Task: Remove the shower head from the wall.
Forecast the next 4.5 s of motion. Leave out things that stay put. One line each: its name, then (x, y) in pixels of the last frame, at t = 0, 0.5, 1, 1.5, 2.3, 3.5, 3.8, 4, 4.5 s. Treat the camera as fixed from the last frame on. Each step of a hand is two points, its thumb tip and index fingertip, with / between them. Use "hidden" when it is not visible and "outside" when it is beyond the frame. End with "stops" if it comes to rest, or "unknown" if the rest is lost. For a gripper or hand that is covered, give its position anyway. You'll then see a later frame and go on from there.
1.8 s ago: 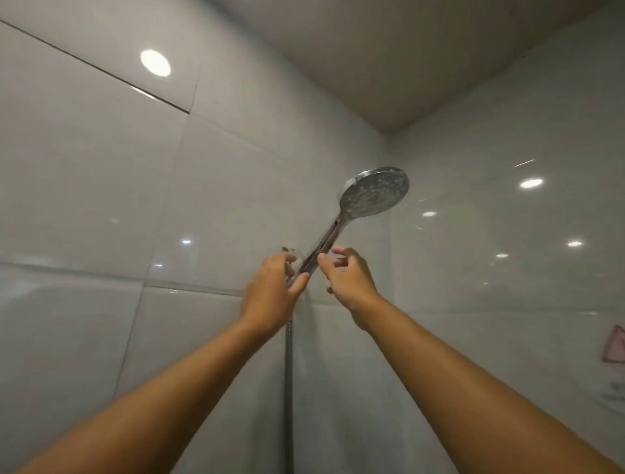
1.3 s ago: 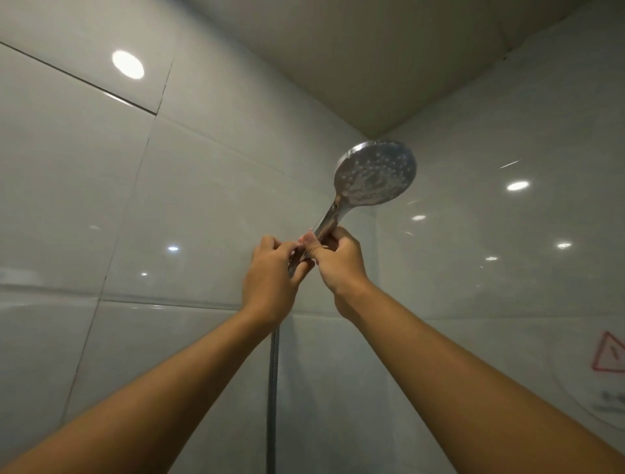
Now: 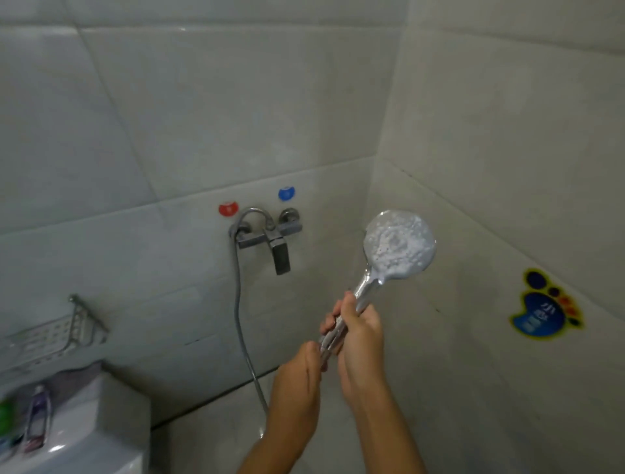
chrome handheld shower head: (385, 264) (365, 285) (356, 288) (353, 291) (352, 307) (348, 308) (345, 305) (346, 306) (340, 304)
flexible metal shower hose: (239, 327) (240, 309) (199, 333) (224, 322) (202, 345) (206, 339) (220, 328) (221, 326) (212, 332)
left hand: (314, 346)/(328, 370) (299, 378)/(293, 381) (286, 375)/(284, 385) (281, 378)/(285, 401) (291, 402)/(280, 401) (287, 401)/(280, 406) (272, 380)/(275, 400) (282, 404)/(282, 402) (284, 400)/(278, 401)
right hand: (346, 292)/(341, 305) (325, 309)/(318, 321) (317, 309)/(308, 320) (314, 313)/(306, 325) (313, 328)/(306, 341) (309, 329)/(303, 343) (307, 328)/(301, 342) stops

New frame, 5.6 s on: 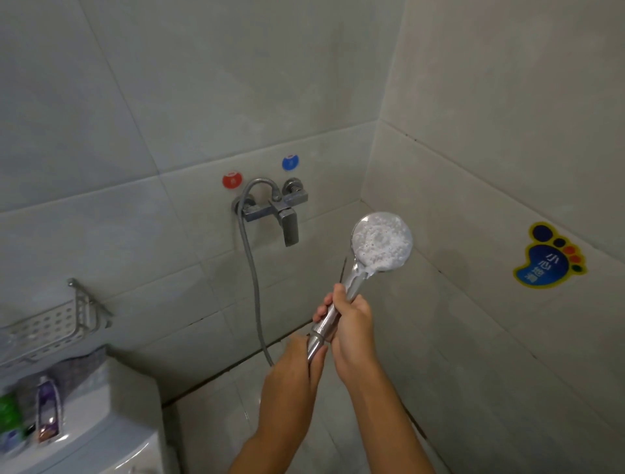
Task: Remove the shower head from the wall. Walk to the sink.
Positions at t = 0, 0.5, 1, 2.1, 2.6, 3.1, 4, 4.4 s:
chrome handheld shower head: (369, 262) (373, 264) (376, 268) (377, 268) (375, 267) (389, 284) (342, 432) (329, 428)
flexible metal shower hose: (257, 293) (255, 296) (251, 301) (266, 307) (256, 307) (264, 302) (279, 354) (288, 374)
left hand: (326, 352)/(320, 360) (327, 352)/(319, 355) (328, 358)/(321, 362) (329, 352)/(335, 381) (332, 354)/(335, 386) (328, 379)/(324, 393) (295, 435)/(294, 432) (302, 441)/(299, 439)
right hand: (335, 285)/(330, 298) (338, 288)/(334, 300) (341, 290)/(335, 299) (345, 294)/(340, 307) (345, 294)/(340, 308) (358, 306)/(353, 319) (328, 454)/(326, 459) (319, 447)/(317, 454)

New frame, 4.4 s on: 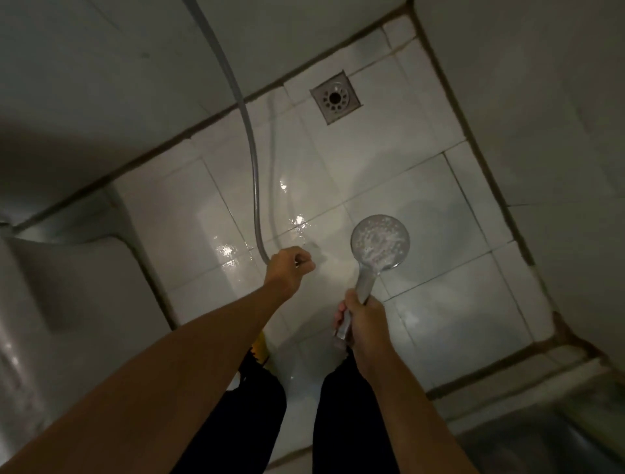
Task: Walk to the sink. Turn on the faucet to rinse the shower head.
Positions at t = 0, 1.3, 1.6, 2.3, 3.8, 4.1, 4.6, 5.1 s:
flexible metal shower hose: (249, 132) outside stops

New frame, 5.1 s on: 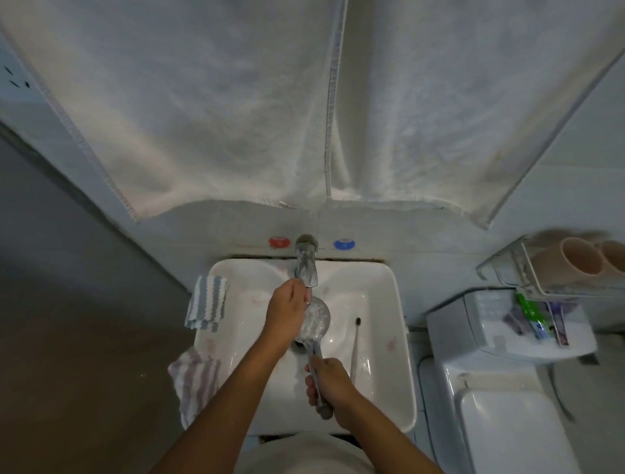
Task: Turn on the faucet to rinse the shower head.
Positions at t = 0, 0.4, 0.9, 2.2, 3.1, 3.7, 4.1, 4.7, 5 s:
chrome handheld shower head: (311, 333) (312, 332) (310, 332) (322, 317) (318, 318) (318, 323) (313, 313) (308, 324) (306, 337)
left hand: (297, 281)/(307, 297) (298, 275)/(307, 290) (261, 299)/(273, 300) (315, 342)/(318, 314) (301, 292)/(298, 299) (298, 300)/(293, 305) (327, 320)/(328, 320) (316, 331)/(319, 343) (311, 353)/(308, 359)
right hand: (314, 353)/(305, 371) (314, 356)/(306, 371) (313, 355)/(305, 371) (324, 322)/(332, 350) (339, 331)/(346, 325) (335, 338)/(346, 332) (320, 335)/(328, 331) (344, 353)/(345, 358) (350, 374)/(348, 373)

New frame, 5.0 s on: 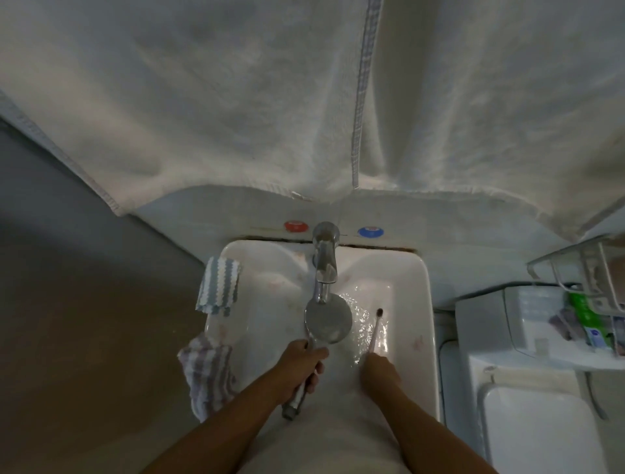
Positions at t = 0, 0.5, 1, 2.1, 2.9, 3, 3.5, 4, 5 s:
chrome handheld shower head: (321, 333) (320, 328) (323, 322) (317, 315) (309, 307) (308, 307) (305, 311) (309, 319) (323, 328)
white toothbrush with dark bristles: (372, 347) (370, 324) (352, 322) (350, 328) (350, 329) (351, 329) (355, 326) (355, 327) (336, 335)
left hand: (326, 351)/(322, 357) (325, 340)/(320, 352) (326, 335)/(319, 348) (325, 327)/(320, 340) (317, 320)/(314, 333) (316, 319)/(313, 333) (313, 324)/(310, 337) (314, 333)/(311, 346) (328, 342)/(315, 353)
right hand: (367, 370)/(365, 366) (381, 340)/(375, 354) (364, 331)/(366, 340) (363, 340)/(366, 345) (366, 343)/(369, 348) (365, 344)/(368, 349) (369, 341)/(372, 348) (369, 341)/(371, 349) (355, 347)/(356, 348)

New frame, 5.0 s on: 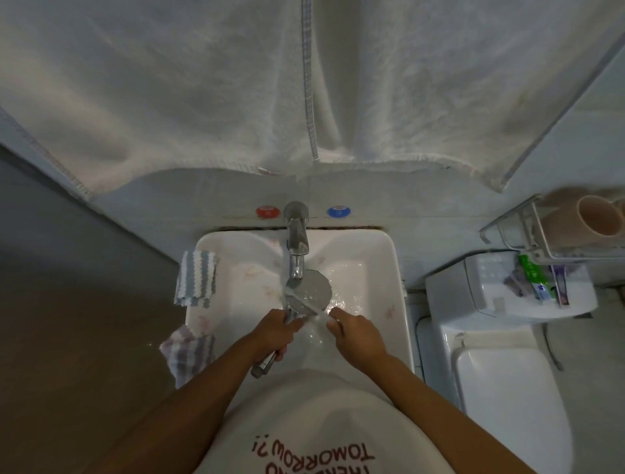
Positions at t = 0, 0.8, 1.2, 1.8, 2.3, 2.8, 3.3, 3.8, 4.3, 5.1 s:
chrome handheld shower head: (302, 305) (298, 298) (294, 297) (290, 297) (284, 295) (282, 296) (286, 298) (290, 301) (294, 302) (298, 308)
white toothbrush with dark bristles: (314, 309) (325, 304) (323, 311) (332, 303) (330, 307) (332, 304) (321, 311) (319, 320) (317, 319) (320, 303)
left hand: (308, 317)/(296, 329) (303, 312)/(299, 322) (299, 310)/(296, 322) (295, 310)/(292, 321) (292, 306)/(290, 319) (291, 310)/(288, 321) (294, 311)/(290, 323) (295, 313)/(292, 325) (299, 316)/(294, 327) (301, 320)/(293, 331)
right hand: (332, 318)/(334, 320) (336, 314)/(339, 318) (335, 318)/(338, 319) (342, 314)/(345, 318) (341, 319)/(344, 322) (345, 318)/(348, 322) (339, 322)/(341, 323) (335, 325)/(337, 325) (332, 326)/(335, 327) (332, 312)/(334, 312)

